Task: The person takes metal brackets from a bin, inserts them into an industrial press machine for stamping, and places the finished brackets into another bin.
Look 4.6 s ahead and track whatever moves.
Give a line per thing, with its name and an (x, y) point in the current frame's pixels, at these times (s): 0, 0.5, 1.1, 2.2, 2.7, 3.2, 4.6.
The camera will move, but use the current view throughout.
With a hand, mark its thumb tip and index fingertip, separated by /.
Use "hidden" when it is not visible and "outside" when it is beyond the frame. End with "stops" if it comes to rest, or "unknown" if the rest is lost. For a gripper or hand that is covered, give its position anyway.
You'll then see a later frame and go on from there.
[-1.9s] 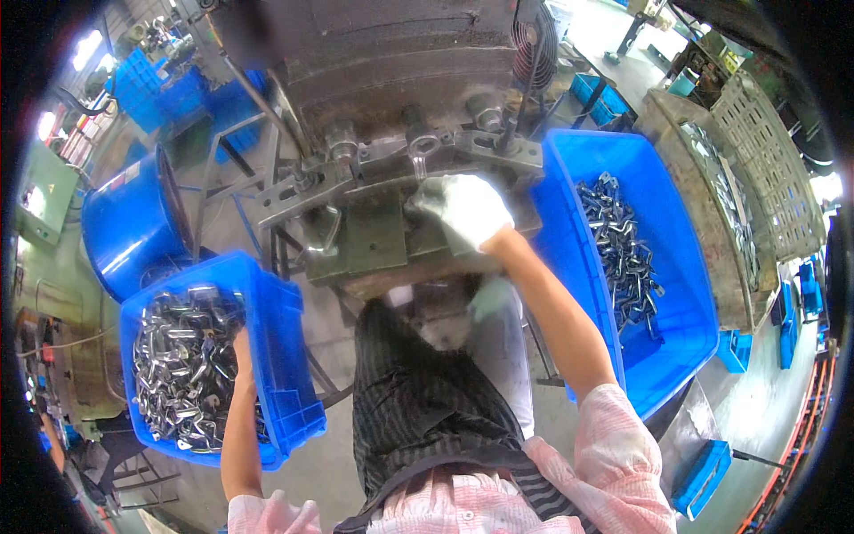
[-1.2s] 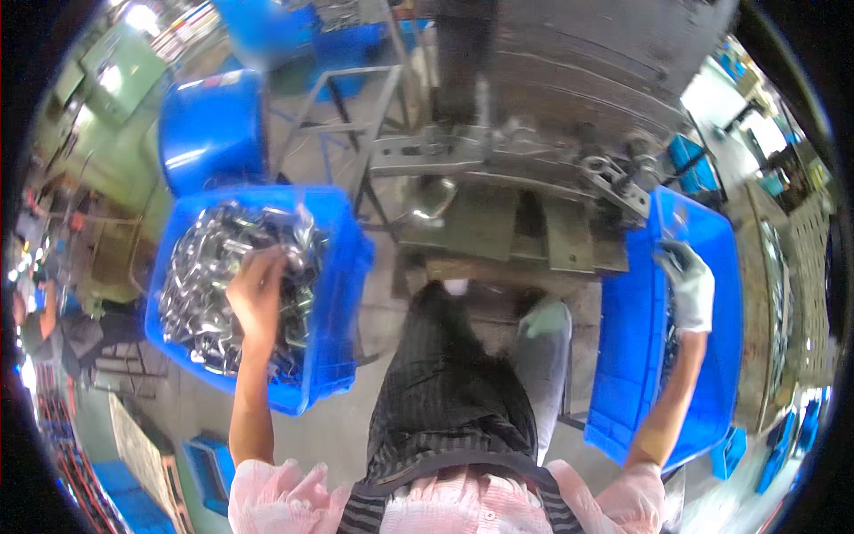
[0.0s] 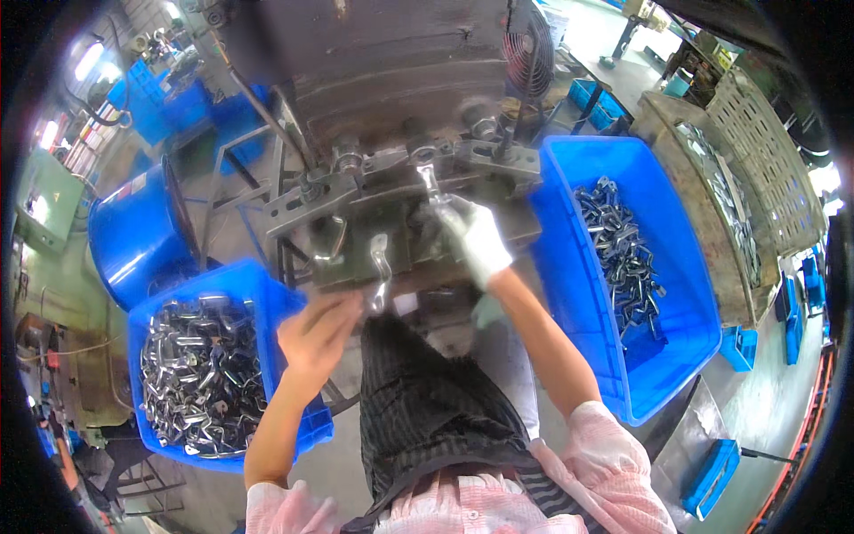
bent shiny metal bracket: (434, 194) (426, 193) (515, 194) hidden hidden hidden hidden
bent shiny metal bracket: (382, 274) (378, 285) (387, 287) (431, 186) (428, 193) (424, 193) hidden
bent shiny metal bracket: hidden hidden hidden hidden hidden (199, 367) (432, 190)
left hand: (353, 311)/(354, 301) (346, 324)/(347, 313) (365, 359)/(370, 358) (269, 388)/(267, 387) (269, 380)/(272, 380) (192, 372)/(190, 367) (256, 384)/(257, 388)
right hand: (435, 211)/(429, 211) (420, 207)/(413, 205) (500, 215)/(499, 203) (431, 205)/(427, 201) (426, 208)/(423, 205) (426, 213)/(427, 209) (429, 206)/(426, 203)

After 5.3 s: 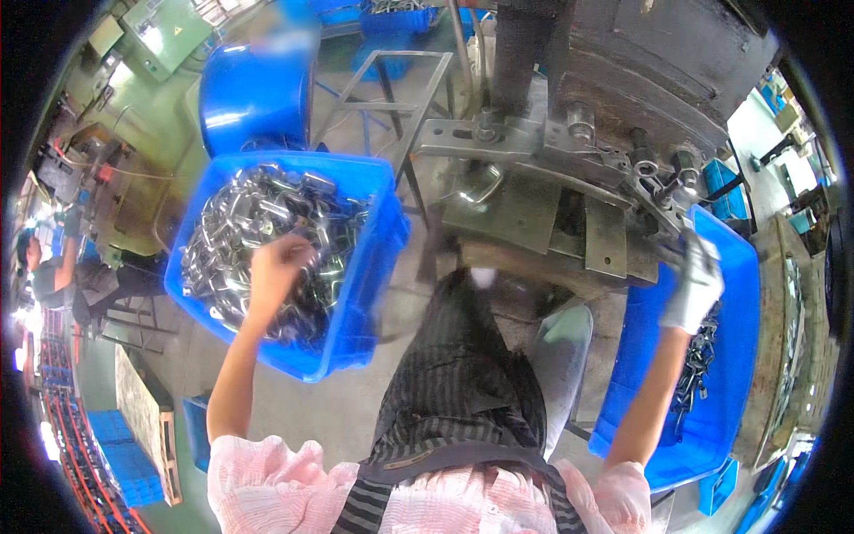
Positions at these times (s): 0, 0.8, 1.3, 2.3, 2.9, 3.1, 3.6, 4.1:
bent shiny metal bracket: (302, 250) (507, 323) (604, 196) (703, 259) hidden hidden hidden hidden
bent shiny metal bracket: hidden hidden hidden (396, 235) (525, 262) (602, 245) (604, 199) (598, 195)
left hand: (307, 254)/(306, 245) (465, 317)/(461, 295) (340, 290)/(337, 292) (403, 257)/(406, 268) (511, 298)/(526, 297) (391, 248)/(391, 232) (280, 248)/(278, 234) (372, 247)/(376, 237)
right hand: (696, 237)/(691, 227) (554, 305)/(527, 292) (591, 208)/(590, 211) (688, 262)/(692, 255) (508, 318)/(501, 292) (590, 261)/(587, 250) (594, 214)/(594, 204) (586, 211)/(585, 204)

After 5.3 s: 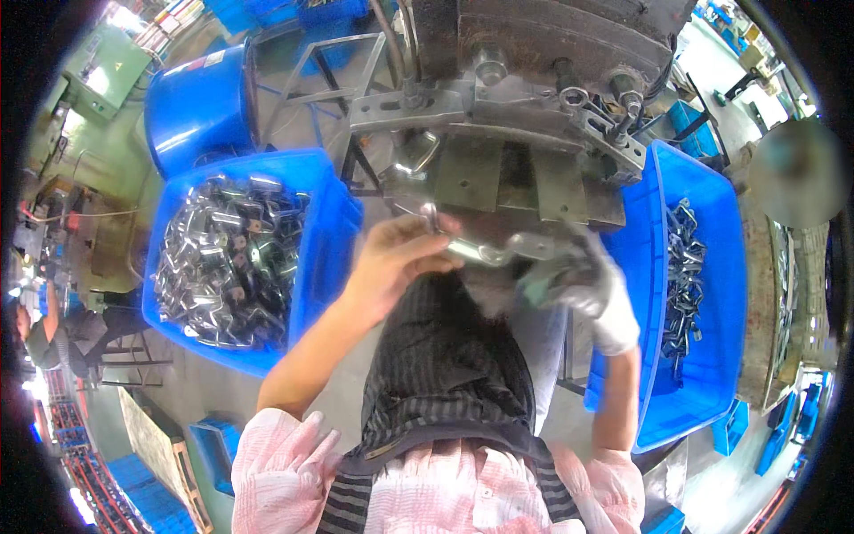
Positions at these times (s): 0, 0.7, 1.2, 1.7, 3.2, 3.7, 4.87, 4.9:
bent shiny metal bracket: (478, 248) (543, 137) (539, 145) (715, 220) hidden hidden hidden hidden
bent shiny metal bracket: hidden hidden hidden (259, 244) (546, 141) (546, 146) hidden hidden
bent shiny metal bracket: hidden hidden hidden hidden hidden (266, 239) (543, 155) (535, 148)
left hand: (439, 239)/(450, 226) (278, 315)/(282, 316) (268, 327)/(276, 320) (259, 231)/(266, 231) (203, 246)/(203, 236) (251, 224)/(255, 216) (229, 227)/(232, 209) (217, 236)/(221, 219)
right hand: (551, 292)/(550, 236) (535, 155)/(526, 152) (533, 159)/(530, 153) (706, 225)/(709, 215) (540, 154)/(548, 154) (539, 155)/(548, 154) (537, 177)/(535, 175) (528, 169)/(529, 168)

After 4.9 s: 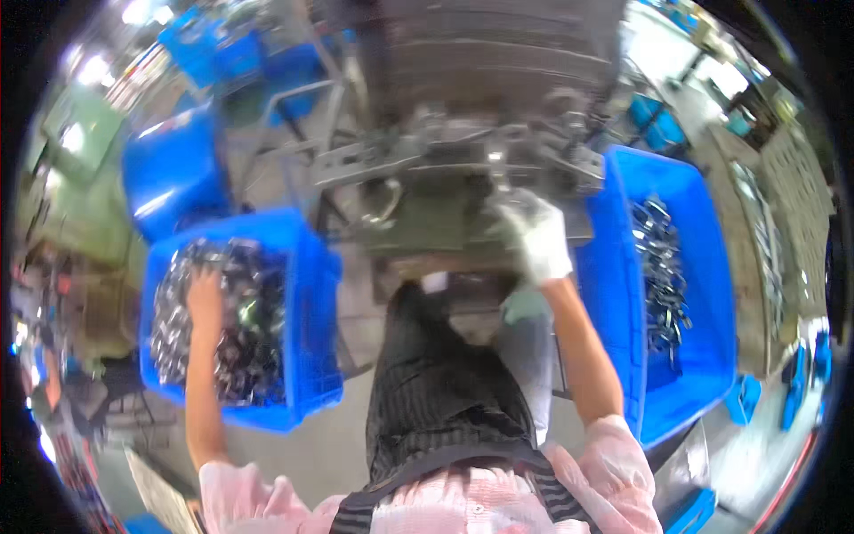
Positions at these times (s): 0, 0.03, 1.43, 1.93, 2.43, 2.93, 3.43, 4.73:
bent shiny metal bracket: (500, 187) (492, 181) (533, 196) hidden hidden hidden hidden hidden
bent shiny metal bracket: hidden hidden (394, 298) (435, 293) (490, 204) (496, 174) (502, 183) (495, 305)
left hand: (217, 287)/(218, 270) (207, 297)/(208, 280) (375, 299)/(374, 287) (400, 289)/(402, 273) (401, 317)/(409, 271) (241, 316)/(243, 300) (247, 307)/(246, 292) (404, 315)/(407, 299)
right hand: (496, 210)/(495, 207) (488, 203)/(490, 200) (531, 223)/(529, 214) (473, 341)/(472, 274) (475, 243)/(476, 231) (490, 188)/(487, 184) (494, 191)/(492, 187) (509, 349)/(524, 333)

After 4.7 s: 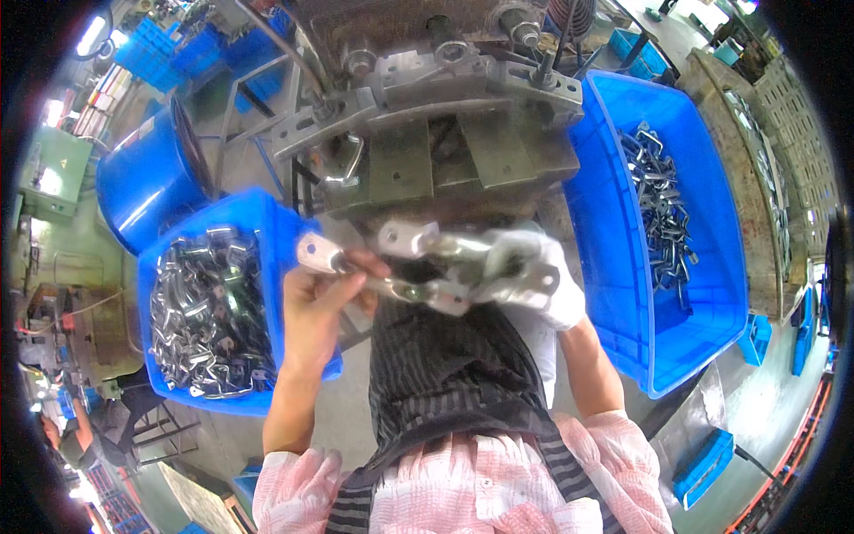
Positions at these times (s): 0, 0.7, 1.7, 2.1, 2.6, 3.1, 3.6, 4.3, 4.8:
bent shiny metal bracket: (382, 280) (430, 195) (458, 108) (454, 108) (457, 107) (558, 118) (649, 206) hidden hidden
bent shiny metal bracket: hidden hidden hidden hidden hidden hidden (209, 239) (340, 246) (458, 108)
left hand: (362, 277)/(364, 259) (454, 290)/(431, 216) (220, 254)/(219, 252) (271, 253)/(268, 246) (262, 250)/(246, 228) (203, 266)/(199, 258) (212, 250)/(209, 240) (333, 261)/(323, 215) (229, 283)/(231, 270)
right hand: (484, 300)/(501, 279) (437, 225)/(439, 180) (455, 127)/(453, 124) (451, 127)/(447, 124) (455, 126)/(453, 123) (563, 127)/(564, 120) (654, 205)/(650, 187) (369, 305)/(354, 283) (450, 128)/(449, 126)

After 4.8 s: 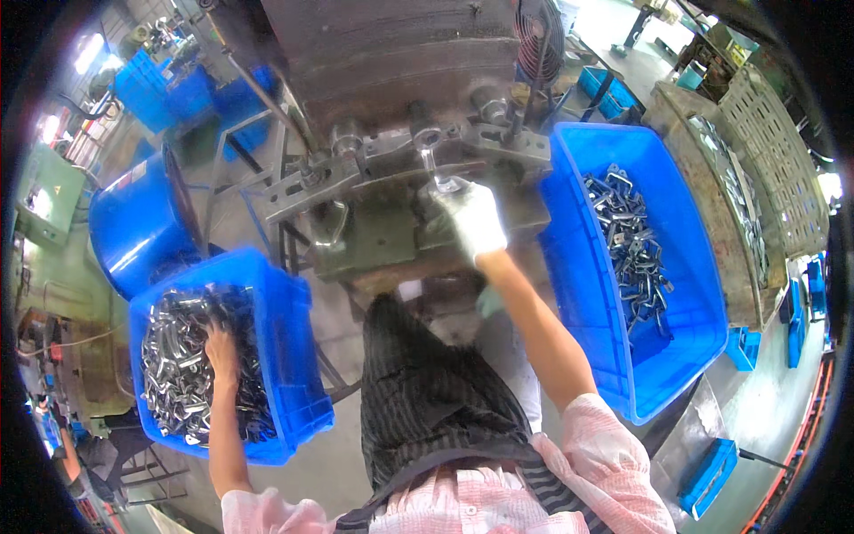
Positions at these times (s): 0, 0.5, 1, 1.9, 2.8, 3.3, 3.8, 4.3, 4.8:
bent shiny metal bracket: (435, 175) (433, 187) (570, 172) hidden hidden hidden hidden hidden hidden
left hand: (222, 336)/(223, 323) (221, 329)/(216, 317) (226, 341)/(217, 324) (189, 330)/(156, 318) (189, 345)/(171, 321) (223, 363)/(226, 343) (270, 390)/(275, 377) (250, 393)/(244, 370) (274, 380)/(272, 377)
right hand: (429, 194)/(427, 192) (425, 194)/(422, 194) (570, 173)/(565, 168) (253, 357)/(246, 352) (319, 373)/(303, 364) (361, 362)/(341, 355) (379, 363)/(368, 355) (382, 370)/(376, 361) (390, 379)/(386, 371)

